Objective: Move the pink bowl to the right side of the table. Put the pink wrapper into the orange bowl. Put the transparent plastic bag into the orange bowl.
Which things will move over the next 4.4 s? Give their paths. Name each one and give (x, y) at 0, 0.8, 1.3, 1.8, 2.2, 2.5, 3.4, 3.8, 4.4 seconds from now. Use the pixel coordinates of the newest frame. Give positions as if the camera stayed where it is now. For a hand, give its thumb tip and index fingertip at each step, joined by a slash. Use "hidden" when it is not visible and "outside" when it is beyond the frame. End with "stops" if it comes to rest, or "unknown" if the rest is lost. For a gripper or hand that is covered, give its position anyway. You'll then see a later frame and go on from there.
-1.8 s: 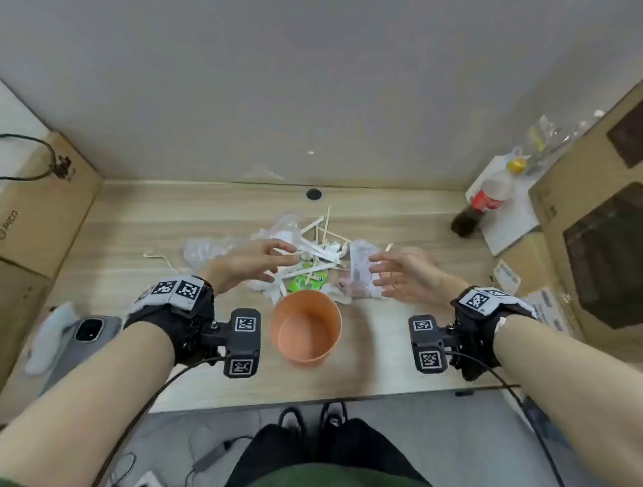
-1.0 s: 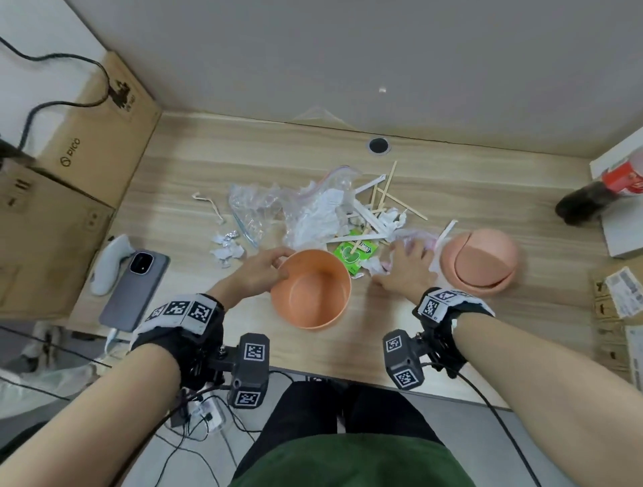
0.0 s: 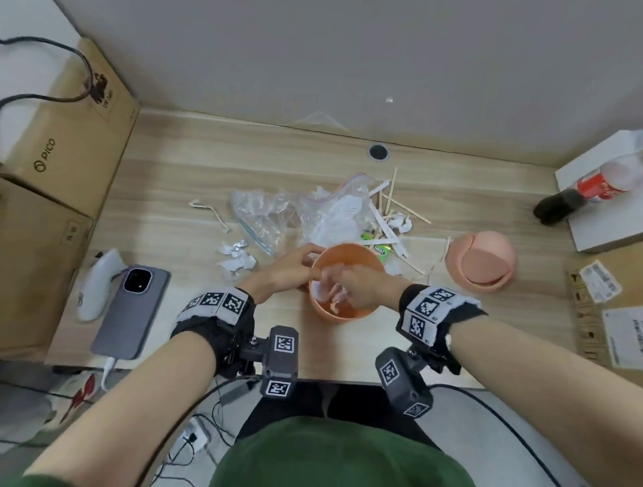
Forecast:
orange bowl: (347, 281) (325, 281) (324, 280) (324, 283) (322, 278) (318, 276) (295, 282) (321, 273) (324, 274)
pink wrapper: (330, 293) (313, 282) stops
transparent plastic bag: (337, 214) (337, 214) (337, 214) (337, 214) (337, 214) (338, 212) (344, 192) (353, 147) (323, 168)
short white plastic strip: (440, 257) (441, 263) (433, 255) (310, 252) (299, 252) stops
left hand: (324, 275)/(331, 258) (302, 264)/(311, 253) (303, 262)/(311, 255) (305, 259)/(311, 256) (300, 259)/(307, 252) (301, 259)/(306, 251) (276, 262)/(286, 252) (303, 254)/(307, 246) (306, 253)/(307, 249)
right hand: (340, 301)/(328, 294) (418, 307)/(435, 277) (425, 278)/(422, 278) (327, 292)/(332, 295) (349, 248)/(337, 251) (367, 247)/(369, 193) (345, 194)/(340, 183) (348, 172)/(344, 163) (319, 191)/(320, 185)

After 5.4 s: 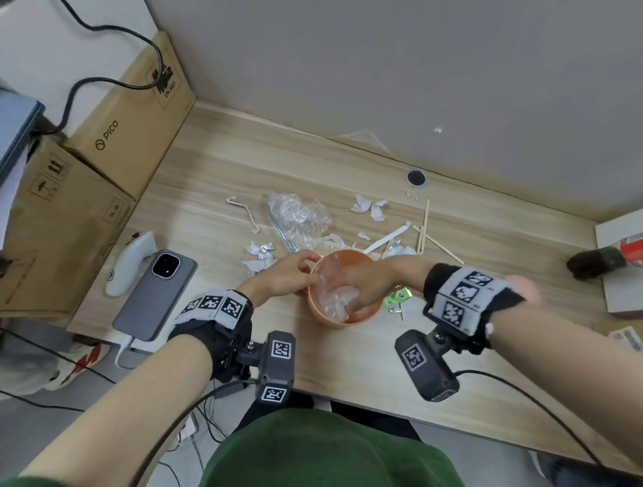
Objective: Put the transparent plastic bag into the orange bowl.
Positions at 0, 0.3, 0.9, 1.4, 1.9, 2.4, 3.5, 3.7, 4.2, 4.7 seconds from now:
clear zip bag with blue seal: (298, 219) (298, 219) (298, 219) (298, 219) (298, 219) (298, 219) (316, 234) (328, 201) (356, 278) (350, 307)
crumpled white paper scraps: (260, 257) (260, 257) (260, 257) (270, 250) (281, 265) (345, 281) (353, 281) (353, 281) hidden hidden
left hand: (319, 279)/(324, 264) (320, 278)/(325, 264) (324, 277)/(328, 265) (280, 257)/(281, 238) (278, 265)/(290, 269) (334, 288)/(363, 277) (305, 230)/(306, 214) (316, 194)/(314, 179) (338, 261)/(363, 263) (343, 301)/(352, 273)
right hand: (347, 308)/(326, 291) (381, 281)/(386, 266) (375, 288)/(372, 290) (369, 265)/(365, 262) (368, 266)/(364, 271) (369, 264)/(367, 270) (374, 262)/(371, 267) (374, 262)/(370, 265) (381, 271)/(375, 269) (381, 279)/(375, 280)

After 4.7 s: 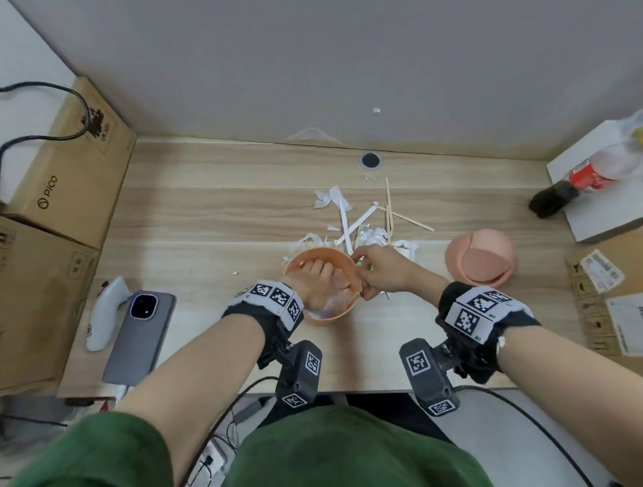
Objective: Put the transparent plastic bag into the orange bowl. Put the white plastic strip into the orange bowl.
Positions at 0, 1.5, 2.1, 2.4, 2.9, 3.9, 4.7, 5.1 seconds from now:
orange bowl: (323, 285) (328, 281) (328, 279) (329, 278) (363, 285) (379, 299) stops
clear zip bag with blue seal: (334, 299) (370, 295) stops
left hand: (325, 295)/(329, 267) (265, 223)/(279, 224) (237, 272)/(241, 271) (285, 255)/(284, 258) (292, 259)/(295, 258) (337, 264)/(333, 261) (343, 266)/(356, 256) (345, 258)/(350, 265)
right hand: (353, 265)/(349, 267) (356, 267)/(357, 266) (352, 259)/(353, 261) (359, 263)/(357, 262) (398, 278)/(394, 276) (417, 289)/(410, 286) stops

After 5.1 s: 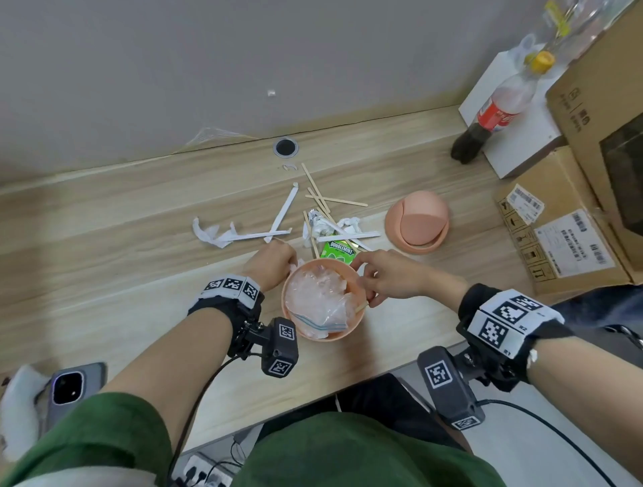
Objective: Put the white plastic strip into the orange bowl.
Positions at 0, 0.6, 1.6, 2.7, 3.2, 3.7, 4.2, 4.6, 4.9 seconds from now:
orange bowl: (323, 299) (320, 296) (320, 287) (320, 292) (314, 291) (305, 288) (260, 284) (150, 298) (158, 308)
long white plastic strip: (282, 212) (247, 276) (265, 241) (265, 241) (265, 241) (265, 241) (265, 241) (260, 245) (271, 224)
white paper sleeve: (258, 235) (238, 289) (226, 307) stops
left hand: (284, 262)/(292, 266) (253, 245)/(263, 244) (338, 306)/(340, 297) (323, 282)/(324, 281) (310, 288)/(304, 299) (270, 258)/(264, 257) (218, 267)/(235, 266) (100, 300)/(118, 299) (110, 321)/(126, 310)
right hand: (358, 280)/(351, 277) (342, 272)/(342, 268) (350, 270)/(350, 271) (355, 276)/(353, 273) (349, 275)/(346, 270) (336, 273)/(334, 268) (294, 258)/(293, 258) (243, 263)/(238, 249) (233, 298)/(201, 235)

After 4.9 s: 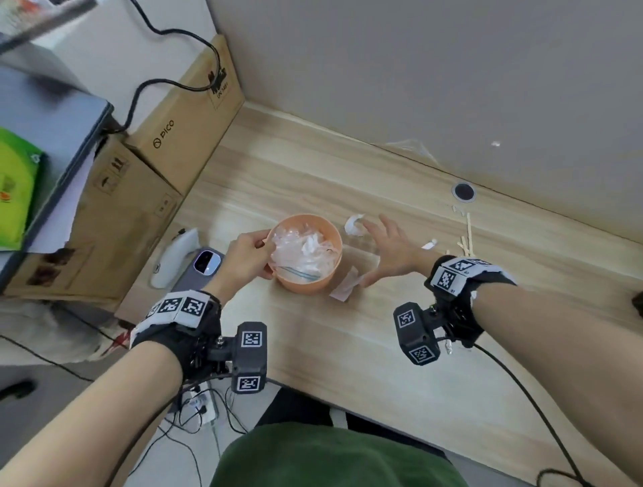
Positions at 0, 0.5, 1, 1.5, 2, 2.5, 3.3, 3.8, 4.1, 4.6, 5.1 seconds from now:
orange bowl: (305, 253) (306, 251) (308, 252) (324, 255) (326, 260) (331, 259) stops
long white plastic strip: (429, 245) (429, 245) (368, 279) (380, 199) (336, 245) (349, 233) stops
white paper sleeve: (346, 285) (346, 285) (350, 277) (363, 279) (363, 279) (363, 279) (370, 202) hidden hidden hidden hidden
left hand: (274, 240)/(285, 239) (273, 238)/(285, 245) (274, 239)/(287, 246) (290, 240)/(300, 250) (298, 242)/(309, 246) (301, 247)/(307, 238) (291, 245)/(298, 241) (284, 247)/(294, 240) (301, 241)/(299, 238) stops
right hand: (359, 285)/(364, 220) (348, 305)/(340, 239) (374, 277)/(371, 280) (381, 190)/(386, 190) (349, 245)/(342, 252) (392, 236)/(384, 232) (376, 205)/(374, 203) (317, 272)/(318, 273) (326, 261)/(333, 273) (322, 265)/(335, 276) (333, 271)/(328, 274)

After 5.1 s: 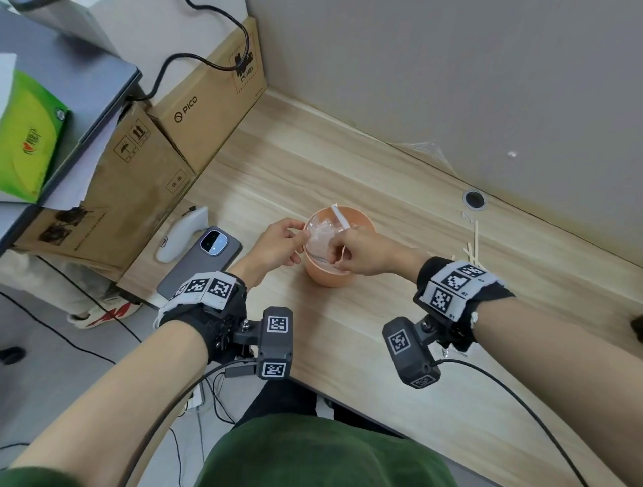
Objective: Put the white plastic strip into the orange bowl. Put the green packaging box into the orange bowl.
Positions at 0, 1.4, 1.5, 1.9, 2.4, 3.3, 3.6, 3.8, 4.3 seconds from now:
orange bowl: (337, 247) (358, 249) (359, 249) (362, 250) (364, 251) (361, 258) stops
green packaging box: hidden (452, 312) (461, 306) (489, 288) (475, 229) (369, 255) (373, 262) stops
white wrapped straw: hidden (508, 328) (508, 316) (504, 267) (492, 198) (361, 245) (363, 258) (397, 228) (412, 214)
left hand: (308, 231)/(307, 227) (334, 226)/(337, 223) (334, 226)/(337, 222) (337, 223)/(340, 220) (338, 224)/(341, 221) (342, 229)/(345, 225) stops
right hand: (339, 261)/(333, 263) (442, 325)/(458, 298) (451, 317)/(468, 294) (487, 293)/(485, 301) (473, 235)/(489, 209) (375, 265)/(368, 236) (391, 245)/(375, 234) (402, 231)/(389, 212) (405, 204)/(388, 213)

